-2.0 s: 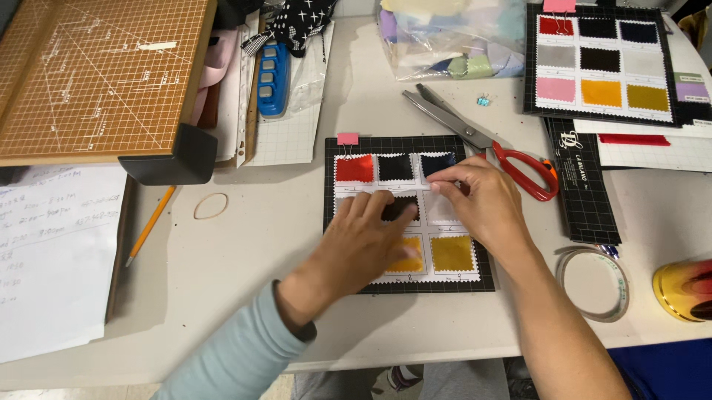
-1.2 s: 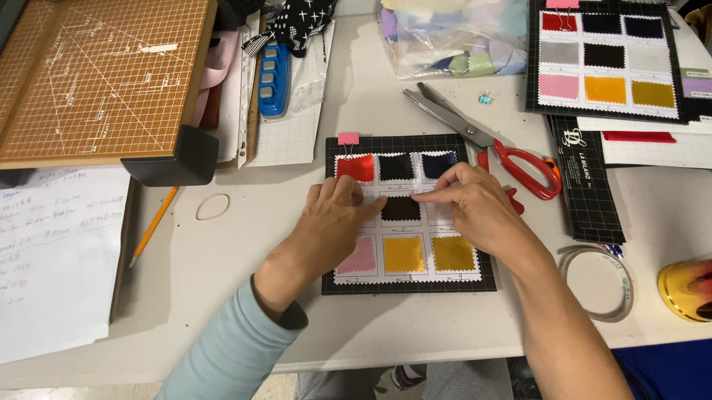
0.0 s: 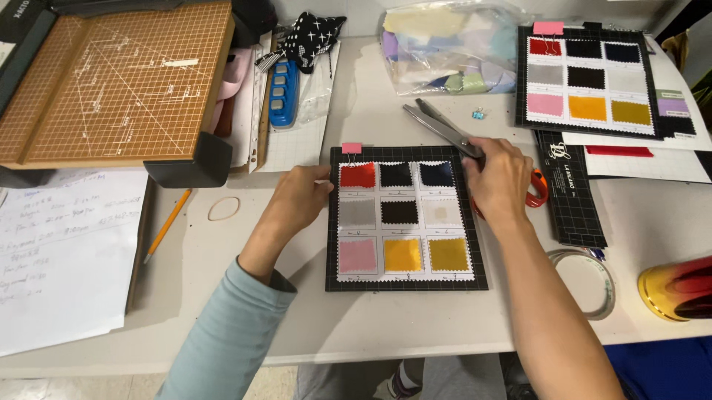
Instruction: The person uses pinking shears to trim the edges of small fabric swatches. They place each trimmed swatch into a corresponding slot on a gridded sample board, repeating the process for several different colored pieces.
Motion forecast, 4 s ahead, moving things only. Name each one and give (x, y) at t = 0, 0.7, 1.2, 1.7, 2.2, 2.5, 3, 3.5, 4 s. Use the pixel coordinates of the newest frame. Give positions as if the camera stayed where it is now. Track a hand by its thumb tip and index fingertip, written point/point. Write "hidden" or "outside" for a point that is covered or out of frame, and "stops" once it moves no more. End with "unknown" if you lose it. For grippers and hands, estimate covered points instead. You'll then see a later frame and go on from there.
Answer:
black gridded sample board with fabric swatches: (404, 217) (404, 217) (404, 217) (404, 217) (403, 216) (404, 214) (401, 211) (388, 243) (388, 252)
red-handled pinking shears: (476, 153) (494, 149) stops
left hand: (329, 187)/(335, 173) (324, 187)/(321, 175) (326, 201)/(332, 176) (326, 202)/(332, 175) (339, 185)/(336, 165) (340, 175)/(324, 157) (339, 168)/(337, 143) (331, 194)/(315, 179) (357, 200)/(365, 192)
right hand: (469, 161)/(472, 143) (487, 152)/(493, 137) (412, 200)/(424, 176) (414, 201)/(416, 177) (465, 168)/(471, 146) (472, 164)/(484, 138) (463, 155)/(493, 129) (444, 189)/(458, 160) (385, 217)/(388, 206)

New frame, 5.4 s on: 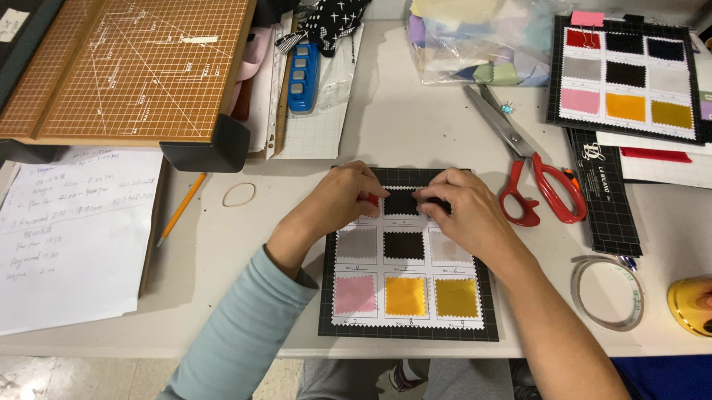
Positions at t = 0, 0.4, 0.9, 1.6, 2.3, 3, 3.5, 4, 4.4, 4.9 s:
navy fabric swatch: (442, 204) (442, 204) (442, 204) (450, 210) (452, 210) (451, 204) (459, 206) (465, 179) (473, 150) (406, 161)
left hand: (377, 210)/(386, 196) (383, 192)/(391, 184) (412, 209)/(420, 197) (420, 214)/(428, 200) (418, 219)/(428, 201) (416, 219)/(430, 201) (414, 220)/(428, 203) (416, 220)/(428, 203) (424, 192)/(427, 174) (399, 162)/(391, 154)
right hand: (423, 207)/(419, 197) (464, 182)/(457, 171) (446, 201)/(435, 192) (449, 205)/(449, 210) (459, 214)/(459, 200) (452, 209)/(453, 211) (466, 201)/(469, 205) (548, 178)/(548, 181) (481, 166)/(481, 166) (408, 175)/(407, 173)

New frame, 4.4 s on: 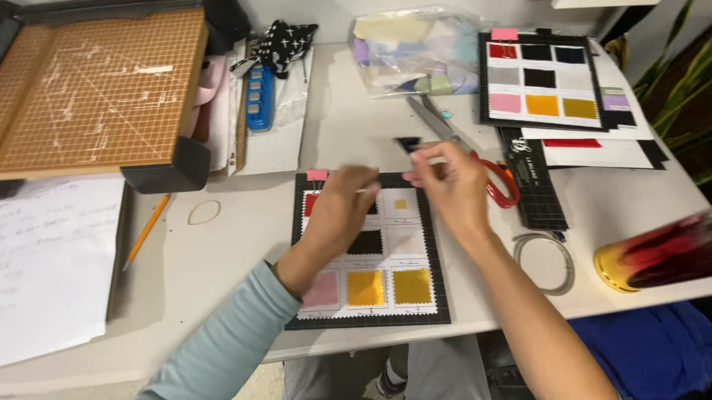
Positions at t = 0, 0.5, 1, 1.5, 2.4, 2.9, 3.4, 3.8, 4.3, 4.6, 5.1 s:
red-handled pinking shears: (462, 149) (462, 149) (462, 149) (462, 149) (462, 149) (462, 149) (462, 146) (440, 125) (374, 121) (367, 134) (365, 138)
navy fabric swatch: (408, 144) (355, 160) (363, 163) (360, 157) (357, 160) (343, 144) (331, 140) (307, 117) (308, 63) stops
left hand: (376, 188)/(378, 172) (350, 162)/(343, 156) (354, 167)/(347, 165) (354, 163)/(346, 135) (359, 165)/(354, 144) (344, 160)/(333, 134) (339, 152)/(328, 126) (318, 126)/(298, 96) (316, 74)/(285, 37) (317, 70)/(286, 33) (317, 70)/(298, 39)
right hand: (419, 158)/(419, 158) (355, 171)/(355, 169) (369, 174)/(372, 149) (365, 170)/(368, 147) (362, 172)/(367, 142) (469, 191)/(484, 171) (449, 195)/(485, 168) (422, 169)/(443, 164) (386, 148)/(368, 152) (374, 188)/(362, 158) (383, 192)/(359, 165)

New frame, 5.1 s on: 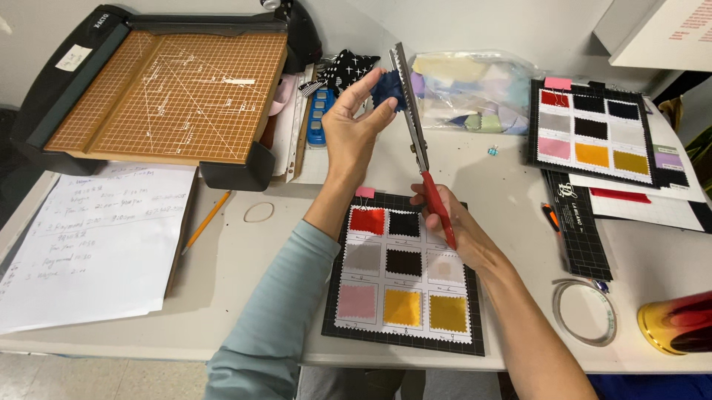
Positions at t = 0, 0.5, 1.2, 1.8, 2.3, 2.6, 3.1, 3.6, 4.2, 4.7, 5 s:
right hand: (442, 217)/(412, 189) (440, 223)/(409, 204) (446, 233)/(413, 211) (435, 226)/(413, 212) (435, 227)/(412, 213) (438, 231)/(410, 208) (442, 230)/(409, 203) (434, 229)/(414, 219) (426, 225)/(418, 219) (422, 225)/(417, 221) (420, 225)/(420, 223)

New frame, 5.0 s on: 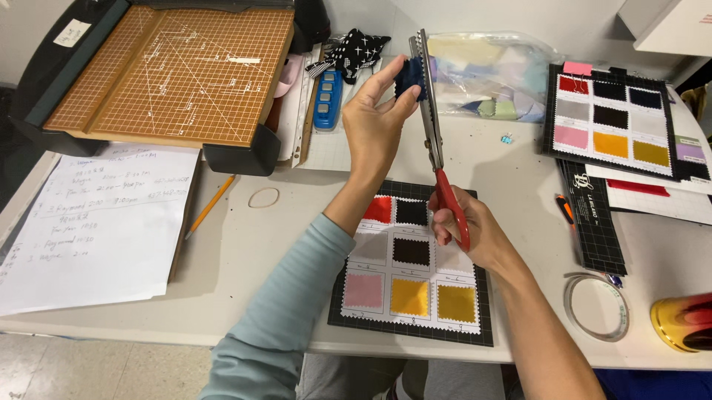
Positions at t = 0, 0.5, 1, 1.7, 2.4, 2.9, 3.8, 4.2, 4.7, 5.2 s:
red-handled pinking shears: (438, 162) (438, 162) (484, 151) (503, 172) (502, 171) (500, 173) (510, 166) stops
navy fabric swatch: (411, 79) (411, 80) (408, 82) (435, 145) (419, 147) (419, 145) (446, 186) (458, 201) (465, 183) (470, 176)
left hand: (418, 90)/(401, 57) (419, 90)/(402, 59) (407, 93)/(401, 62) (428, 157)/(425, 104) (419, 138)/(417, 137) (416, 137)/(416, 136) (449, 184)/(442, 169) (460, 206)/(458, 181) (455, 176)/(439, 170) (458, 178)/(459, 160)
right hand: (431, 213)/(431, 211) (432, 209)/(431, 209) (470, 194)/(474, 192) (503, 218)/(516, 196) (497, 218)/(515, 195) (500, 221)/(514, 197) (491, 174)/(498, 163) (461, 189)/(468, 182) (481, 178)/(481, 175) (482, 186)/(483, 164)

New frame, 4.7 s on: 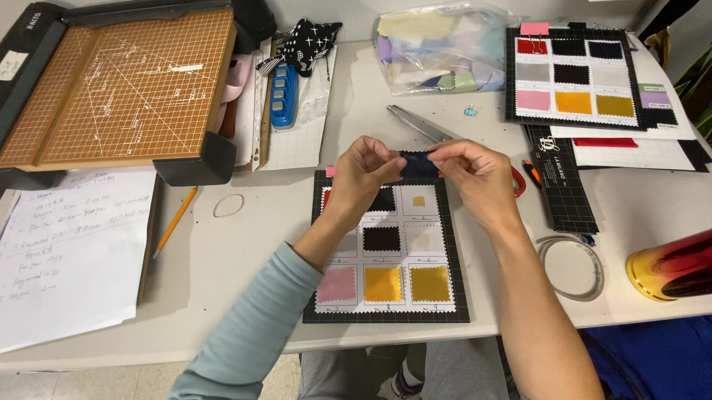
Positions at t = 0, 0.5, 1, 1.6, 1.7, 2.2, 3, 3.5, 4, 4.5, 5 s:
navy fabric swatch: (418, 166) (421, 158) (421, 156) (422, 155) (421, 154) (422, 159) (420, 199) stops
left hand: (407, 160)/(392, 156) (409, 162)/(408, 143) (407, 164)/(405, 140) (407, 164)/(407, 142) (405, 161)/(405, 140) (377, 135)/(406, 143) (393, 223)/(395, 197) (414, 237)/(404, 205) stops
right hand: (433, 159)/(433, 155) (434, 166)/(432, 144) (437, 165)/(436, 140) (449, 155)/(437, 139) (452, 152)/(435, 139) (462, 140)/(440, 144) (429, 206)/(428, 190) (427, 208)/(426, 193) (427, 205)/(427, 192) (432, 197)/(436, 187) (434, 197)/(438, 186)

